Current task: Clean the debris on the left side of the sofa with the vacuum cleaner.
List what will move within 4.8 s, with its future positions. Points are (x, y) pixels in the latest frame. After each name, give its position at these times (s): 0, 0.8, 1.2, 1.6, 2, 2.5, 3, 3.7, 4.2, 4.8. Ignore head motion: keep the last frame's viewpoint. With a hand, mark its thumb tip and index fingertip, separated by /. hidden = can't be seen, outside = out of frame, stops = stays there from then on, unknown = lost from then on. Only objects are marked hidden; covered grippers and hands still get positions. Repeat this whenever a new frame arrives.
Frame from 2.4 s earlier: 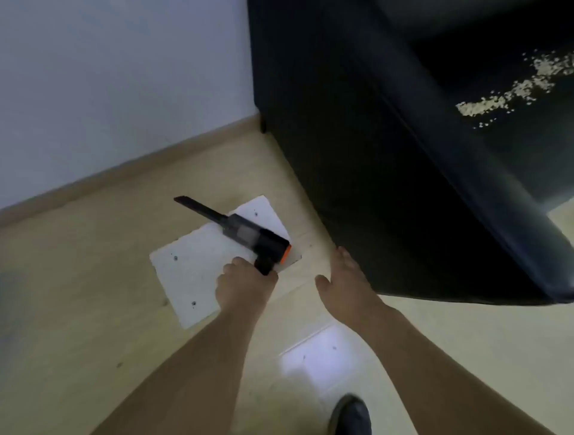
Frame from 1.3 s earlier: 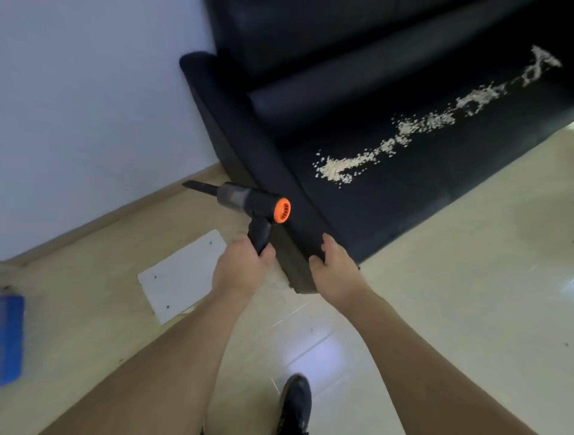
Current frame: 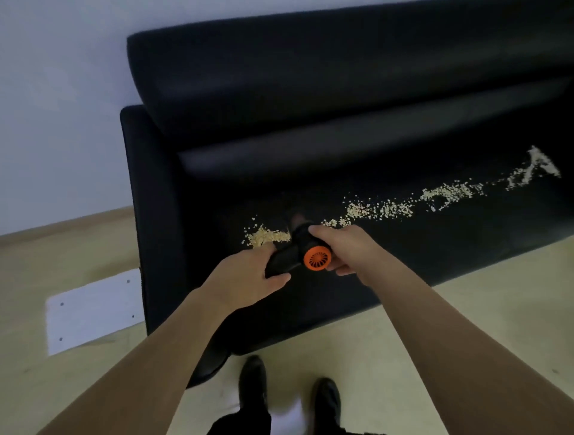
black and orange handheld vacuum cleaner: (305, 240) (257, 260) (253, 274) (252, 281) (252, 279) (255, 279) (256, 273) (261, 266) (272, 257) (288, 250)
left hand: (290, 271)/(280, 258) (267, 280)/(261, 277) (261, 287)/(258, 289) (262, 295)/(259, 295) (262, 294)/(258, 290) (264, 293)/(261, 288) (266, 287)/(258, 279) (267, 279)/(260, 273) (272, 268)/(266, 269) (284, 257)/(280, 260)
right hand: (311, 225)/(318, 247) (298, 270)/(303, 243) (286, 276)/(291, 253) (288, 285)/(287, 256) (288, 284)/(287, 257) (288, 285)/(287, 257) (287, 285)/(287, 257) (288, 284)/(286, 256) (284, 278)/(286, 256) (284, 279)/(293, 256)

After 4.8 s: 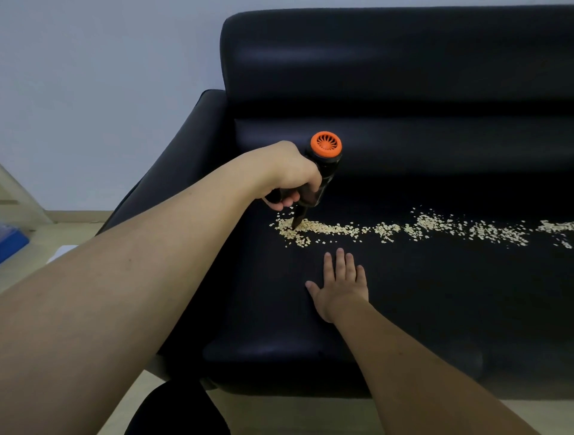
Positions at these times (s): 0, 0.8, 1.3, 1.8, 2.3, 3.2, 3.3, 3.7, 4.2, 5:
black and orange handheld vacuum cleaner: (321, 171) (333, 173) (318, 171) (319, 171) (326, 172) (342, 175) (345, 175) (351, 176) (362, 176) (368, 179)
left hand: (313, 185)/(306, 189) (323, 186)/(314, 188) (309, 184)/(301, 187) (309, 184)/(301, 186) (316, 185)/(307, 189) (333, 187)/(322, 188) (335, 187)/(324, 188) (342, 187)/(330, 189) (352, 188)/(340, 190) (359, 191)/(347, 195)

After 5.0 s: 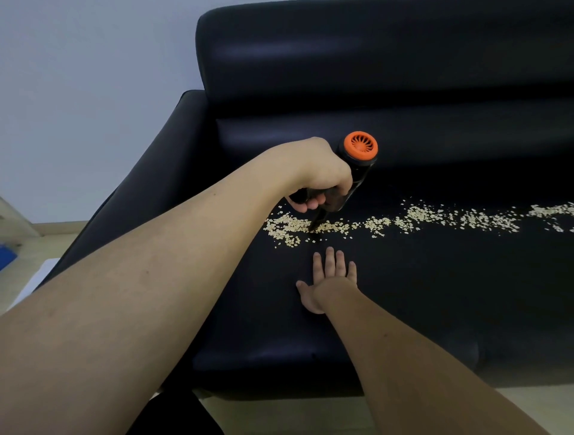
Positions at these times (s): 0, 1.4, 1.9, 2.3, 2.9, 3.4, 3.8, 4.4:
black and orange handheld vacuum cleaner: (351, 174) (316, 176) (320, 181) (325, 181) (333, 183) (327, 186) (318, 190) (300, 188)
left hand: (342, 186)/(331, 191) (307, 188)/(296, 191) (310, 194)/(297, 198) (315, 194)/(303, 198) (324, 195)/(312, 200) (316, 197)/(304, 199) (305, 200)/(294, 202) (289, 198)/(278, 199)

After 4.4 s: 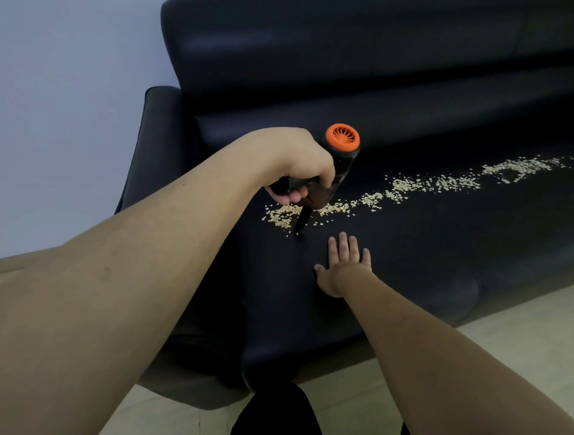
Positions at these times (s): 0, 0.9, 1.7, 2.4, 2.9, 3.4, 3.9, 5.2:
black and orange handheld vacuum cleaner: (335, 169) (325, 172) (338, 166) (363, 166) (388, 167) (405, 169) (413, 166) (338, 170)
left hand: (325, 179)/(312, 182) (315, 181)/(302, 184) (329, 175)/(316, 176) (354, 171)/(341, 174) (377, 171)/(365, 172) (394, 171)/(382, 172) (402, 168)/(387, 172) (326, 175)/(313, 177)
right hand: (317, 265)/(334, 238) (316, 265)/(334, 238) (316, 265)/(334, 238) (316, 265)/(333, 238) (316, 264)/(333, 237) (316, 264)/(333, 237) (317, 263)/(334, 236) (305, 266)/(323, 238)

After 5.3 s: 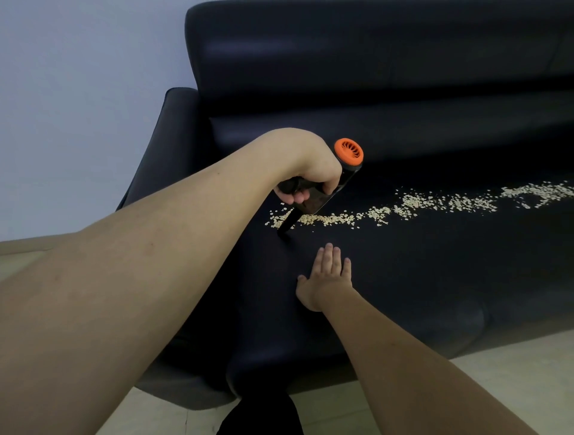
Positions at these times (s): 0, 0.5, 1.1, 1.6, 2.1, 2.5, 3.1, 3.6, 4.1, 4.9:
black and orange handheld vacuum cleaner: (336, 179) (318, 173) (314, 174) (316, 174) (325, 175) (330, 178) (344, 176) (340, 175) (328, 172) (323, 170)
left hand: (324, 183)/(311, 185) (308, 176)/(296, 178) (302, 178)/(292, 180) (305, 178)/(293, 179) (314, 179)/(301, 180) (319, 181)/(306, 182) (332, 179)/(320, 181) (329, 177)/(316, 179) (316, 176)/(303, 178) (312, 173)/(301, 173)
right hand: (300, 273)/(324, 247) (288, 270)/(310, 244) stops

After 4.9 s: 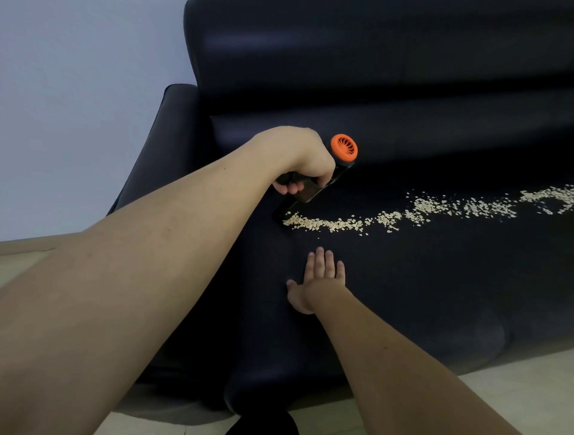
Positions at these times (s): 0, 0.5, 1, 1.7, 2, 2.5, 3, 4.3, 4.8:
black and orange handheld vacuum cleaner: (331, 174) (328, 167) (337, 164) (342, 161) (336, 159) (333, 156) (335, 154) (340, 168) (345, 176)
left hand: (319, 178)/(307, 178) (317, 171)/(305, 172) (325, 169)/(314, 172) (331, 165)/(320, 167) (327, 165)/(316, 166) (323, 162)/(313, 165) (324, 160)/(314, 162) (329, 173)/(316, 174) (334, 181)/(319, 180)

